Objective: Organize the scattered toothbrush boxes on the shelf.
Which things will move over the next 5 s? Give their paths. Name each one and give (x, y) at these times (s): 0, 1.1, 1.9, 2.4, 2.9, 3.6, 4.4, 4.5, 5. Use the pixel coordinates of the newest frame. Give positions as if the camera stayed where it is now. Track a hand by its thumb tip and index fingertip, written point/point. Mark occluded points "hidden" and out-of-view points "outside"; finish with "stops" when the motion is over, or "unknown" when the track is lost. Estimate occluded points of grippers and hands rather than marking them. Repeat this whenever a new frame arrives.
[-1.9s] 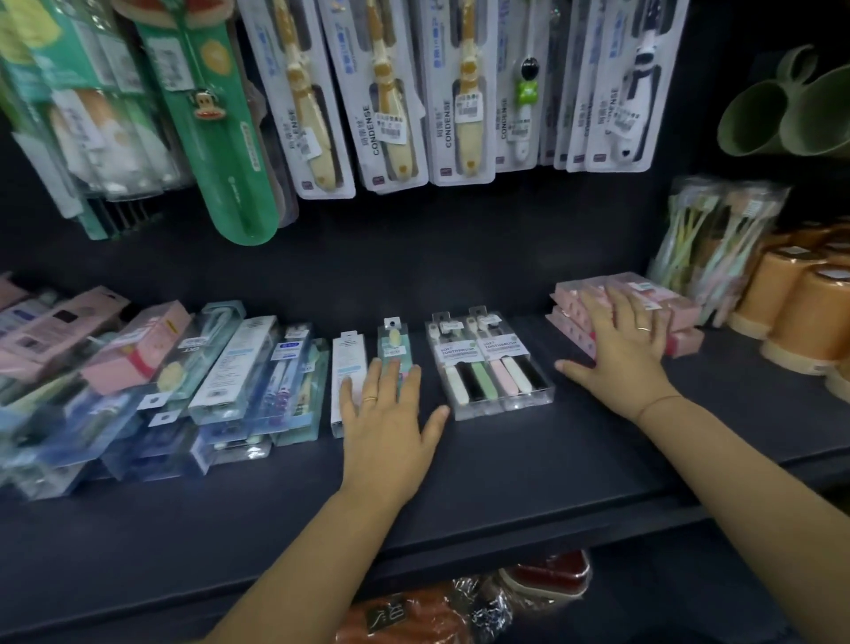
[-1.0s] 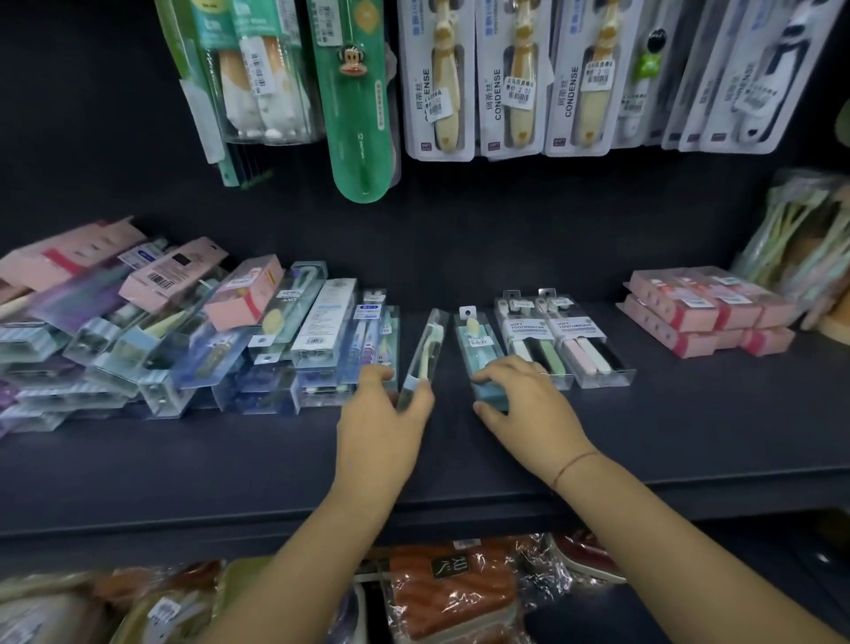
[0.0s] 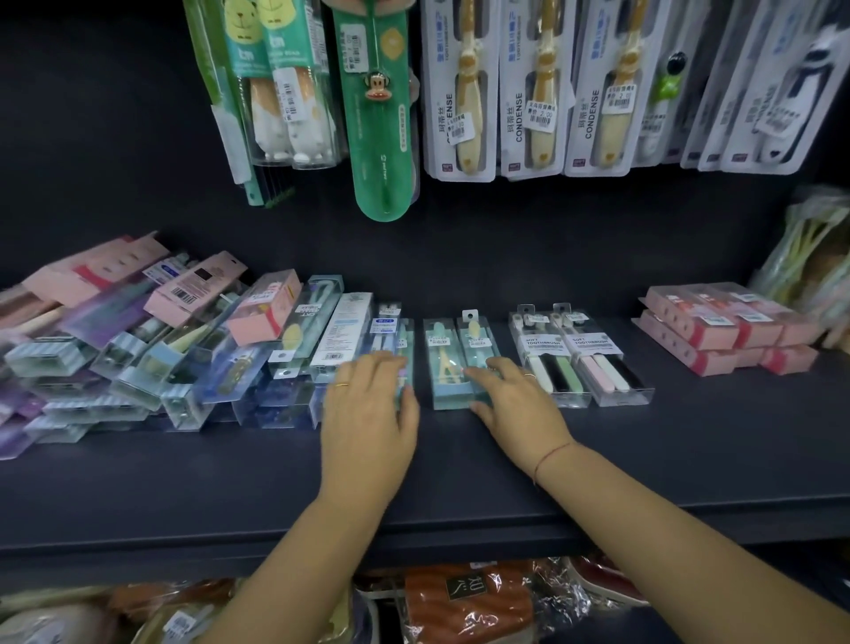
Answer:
teal toothbrush box: (478, 345) (477, 365) (477, 365) hidden hidden hidden hidden hidden hidden
teal toothbrush box with white back: (341, 332) (362, 336) (488, 324) (491, 344) stops
pair of blue toothbrush boxes: (382, 335) (382, 335) (382, 335) (382, 335) (381, 357) (407, 354) (413, 359) (417, 369) (414, 372)
clear twin pack, pink and white toothbrushes: (600, 355) (600, 355) (600, 355) (600, 355) (600, 355) (600, 355) (600, 355) (600, 355) (611, 340)
left hand: (405, 392)/(403, 364) (316, 355)/(302, 361) (389, 417)/(364, 379) (373, 416)/(344, 380) (380, 414)/(361, 368) (384, 416)/(372, 349) (427, 372)/(411, 344) (426, 384)/(413, 356) (423, 388)/(412, 360)
right hand: (473, 397)/(464, 360) (393, 360)/(411, 332) (497, 326)/(507, 323) (411, 359)/(425, 347) (404, 363)/(416, 363) (415, 378)/(449, 365) (417, 390)/(454, 376) (413, 399)/(441, 384) (576, 388)/(580, 345)

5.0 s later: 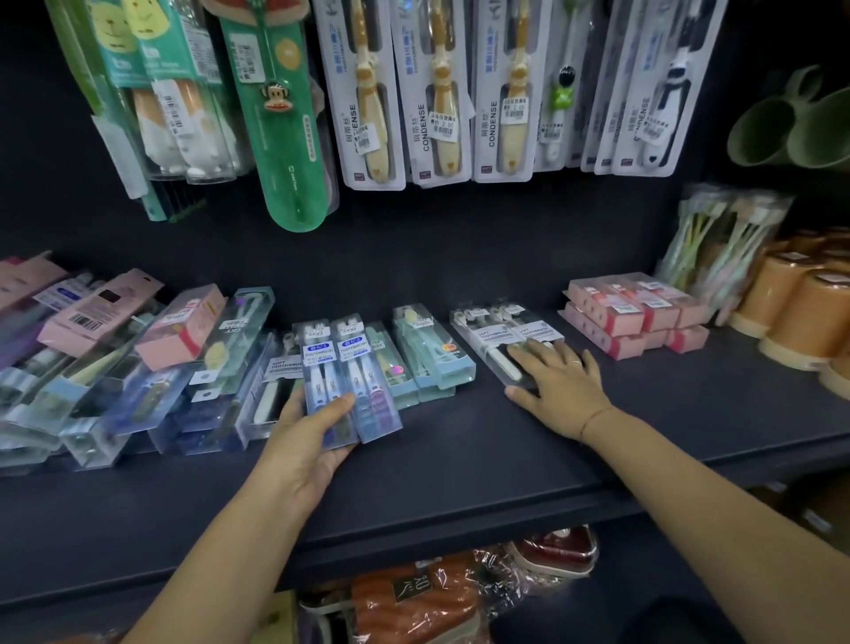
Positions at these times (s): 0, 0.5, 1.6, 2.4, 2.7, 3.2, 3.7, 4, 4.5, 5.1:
teal toothbrush box with white back: (389, 364) (389, 364) (371, 359) (451, 345) (455, 339) hidden hidden hidden hidden hidden
teal toothbrush box with white back: (433, 344) (433, 344) (422, 338) (499, 331) stops
pair of blue toothbrush boxes: (345, 381) (350, 382) (307, 377) (304, 386) (299, 381) (308, 382) (377, 389) (394, 372) (391, 372) (416, 357)
teal toothbrush box: (335, 375) (335, 375) (335, 375) (335, 375) (335, 375) (437, 320) (464, 345) stops
clear twin pack, white and green toothbrushes: (489, 344) (500, 351) (559, 349) stops
clear twin pack, pink and white toothbrushes: (534, 333) (555, 337) (591, 344) stops
left hand: (354, 396)/(343, 369) (355, 401)/(343, 371) (317, 394)/(297, 365) (318, 405)/(295, 374) (313, 401)/(291, 371) (320, 403)/(297, 371) (387, 406)/(364, 387) (404, 385)/(387, 385) (431, 423)/(409, 364) (437, 388)/(426, 345)
right hand: (505, 382)/(508, 340) (517, 388)/(534, 358) (354, 395)/(380, 334) (441, 380)/(459, 337) (380, 378)/(390, 331) (457, 366)/(457, 335) (463, 384)/(483, 328) (461, 379)/(490, 324) (467, 378)/(486, 330) (463, 380)/(482, 327)

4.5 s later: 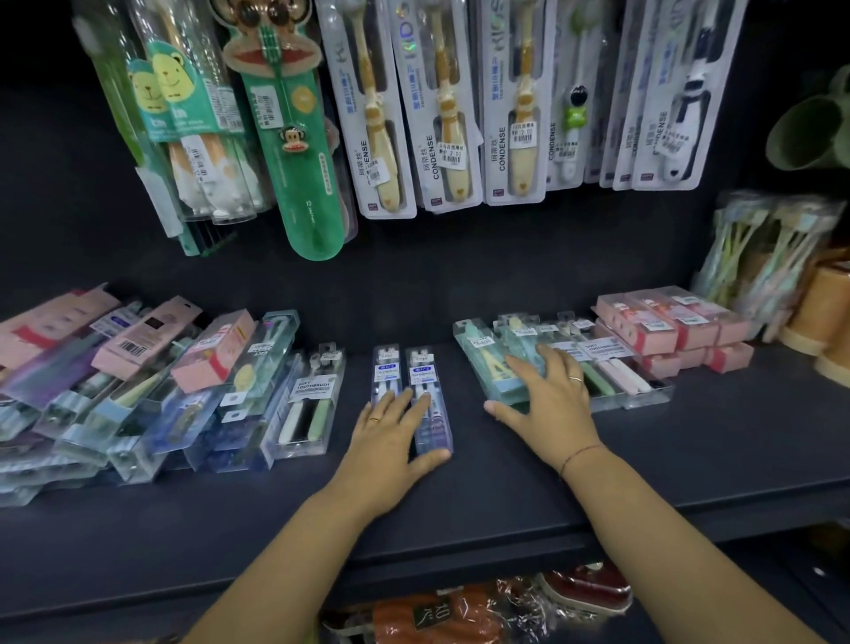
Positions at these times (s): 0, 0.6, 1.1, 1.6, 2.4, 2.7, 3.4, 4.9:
pair of blue toothbrush boxes: (409, 394) (435, 379) stops
teal toothbrush box: (258, 360) (258, 360) (258, 360) (258, 360) (258, 360) (260, 357) (412, 417) (515, 344)
left hand: (450, 446)/(429, 386) (456, 410)/(446, 366) (461, 414)/(445, 370) (425, 425)/(407, 377) (215, 425)/(186, 393) (218, 420)/(198, 394) (380, 444)/(382, 418) (217, 412)/(182, 397)
right hand: (486, 400)/(506, 350) (482, 402)/(501, 347) (495, 386)/(524, 358) (471, 385)/(502, 336) (317, 417)/(316, 387) (230, 366)/(260, 376) (437, 350)/(436, 358) (237, 351)/(285, 345)

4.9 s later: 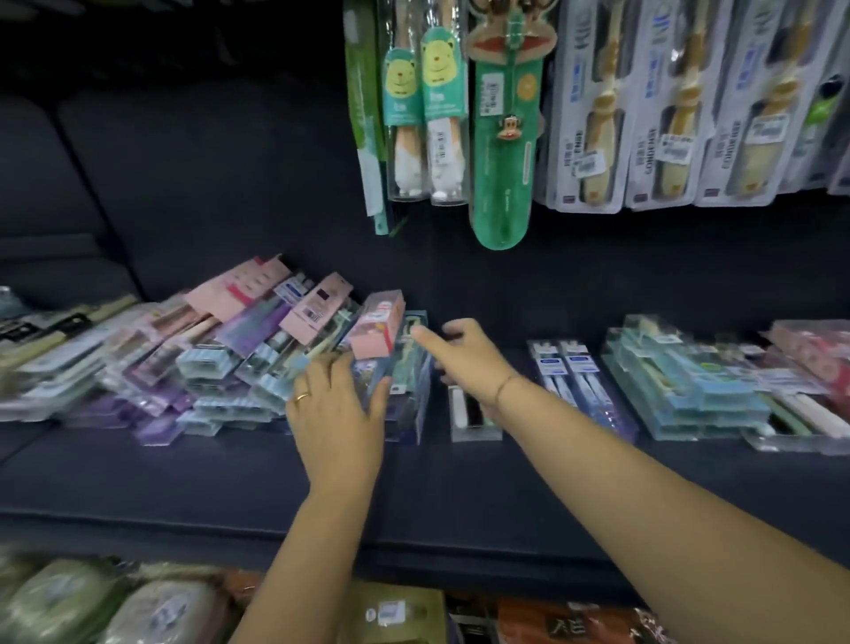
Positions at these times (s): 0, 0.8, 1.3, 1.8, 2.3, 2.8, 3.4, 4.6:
pink toothbrush box: (377, 324) (643, 327) outside outside (842, 325) stops
blue toothbrush box: hidden (383, 356) (383, 356) (383, 356) (383, 356) (385, 352) (486, 361) (559, 375)
left hand: (383, 383)/(351, 364) (559, 430)/(528, 390) (720, 442)/(706, 373) (713, 443)/(667, 375) (708, 449)/(642, 373) (379, 378)/(349, 370) (422, 400)/(401, 363) (354, 378)/(337, 365)
right hand: (408, 329)/(437, 329) (674, 346)/(667, 336) outside outside (756, 355)/(806, 316) (390, 374)/(404, 380) (503, 392)/(504, 378) (557, 433)/(556, 422)

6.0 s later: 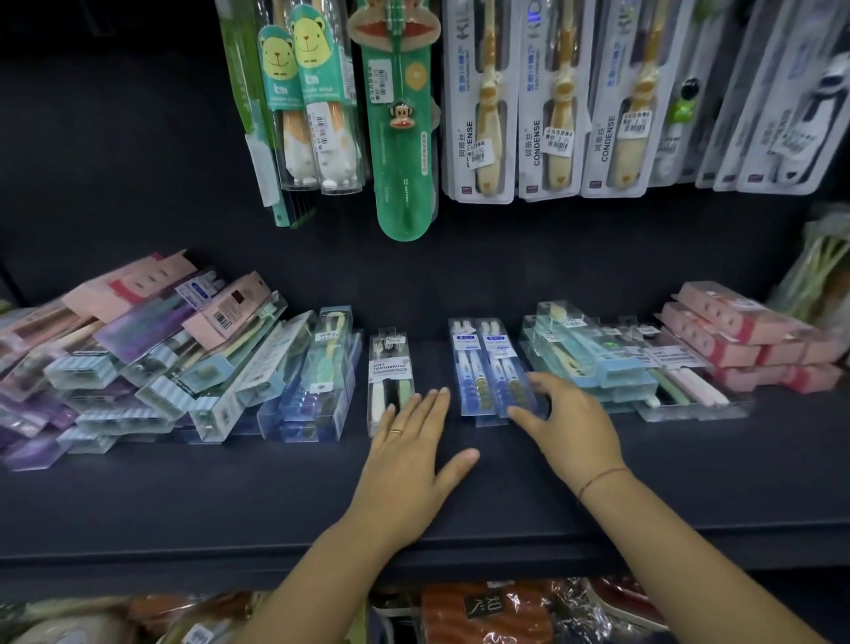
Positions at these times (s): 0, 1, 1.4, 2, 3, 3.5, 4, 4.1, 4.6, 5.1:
teal toothbrush box: (327, 349) (328, 349) (404, 355) (545, 386) (572, 337) (572, 337) (572, 337) (572, 337) hidden hidden
teal toothbrush box with white back: (274, 356) (273, 349) (276, 350) (282, 353) (282, 353) (273, 350) (265, 312) (308, 310) (512, 319) (579, 325)
left hand: (479, 443)/(446, 378) (291, 392)/(270, 363) (352, 368)/(306, 311) (561, 377)/(573, 403) (368, 343)/(340, 322) (285, 396)/(253, 392) (220, 350)/(234, 368) (269, 357)/(286, 375) (465, 414)/(439, 368) (499, 437)/(477, 370)
right hand: (507, 405)/(526, 367) (311, 361)/(348, 365) (429, 333)/(434, 346) (563, 432)/(553, 407) (515, 336)/(512, 315) (329, 371)/(330, 379) (318, 353)/(313, 356) (321, 350)/(319, 348) (535, 330)/(534, 331) (603, 324)/(614, 339)

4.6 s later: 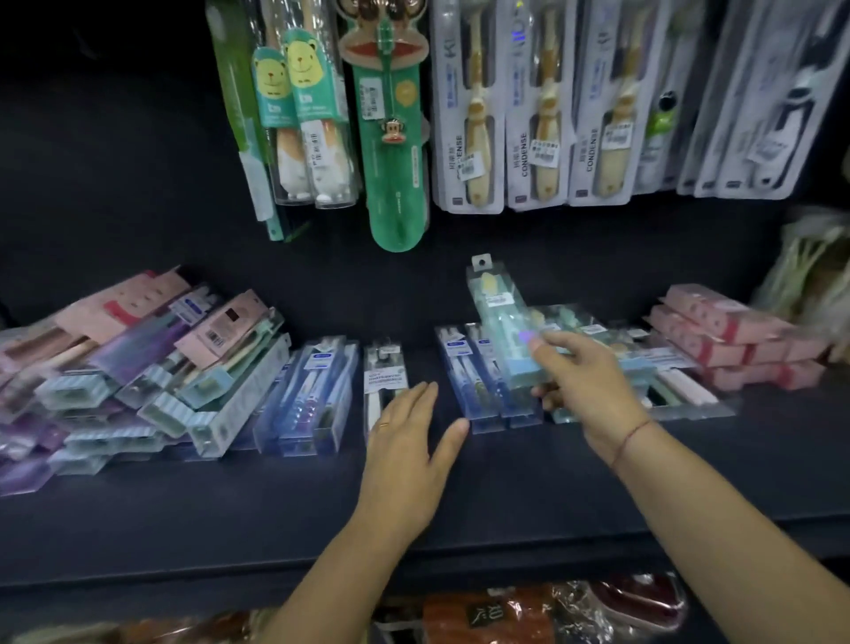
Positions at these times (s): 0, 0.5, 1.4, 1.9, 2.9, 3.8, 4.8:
teal toothbrush box with white back: (505, 325) (570, 330) stops
blue toothbrush box: (307, 389) (307, 389) (307, 384) (312, 392) (341, 384) (354, 414) (346, 365)
blue toothbrush box: (336, 396) (336, 396) (332, 377) (333, 392) (369, 400) (387, 413) (415, 418)
left hand: (462, 420)/(435, 376) (495, 443)/(472, 376) (282, 425)/(269, 406) (306, 420)/(281, 416) (343, 430)/(329, 393) (372, 446)/(346, 448) (341, 425)/(313, 396)
right hand: (528, 336)/(527, 337) (593, 328)/(605, 342) (294, 421)/(321, 383) (317, 437)/(324, 405) (355, 455)/(364, 397) (373, 493)/(391, 472) (439, 464)/(442, 426)

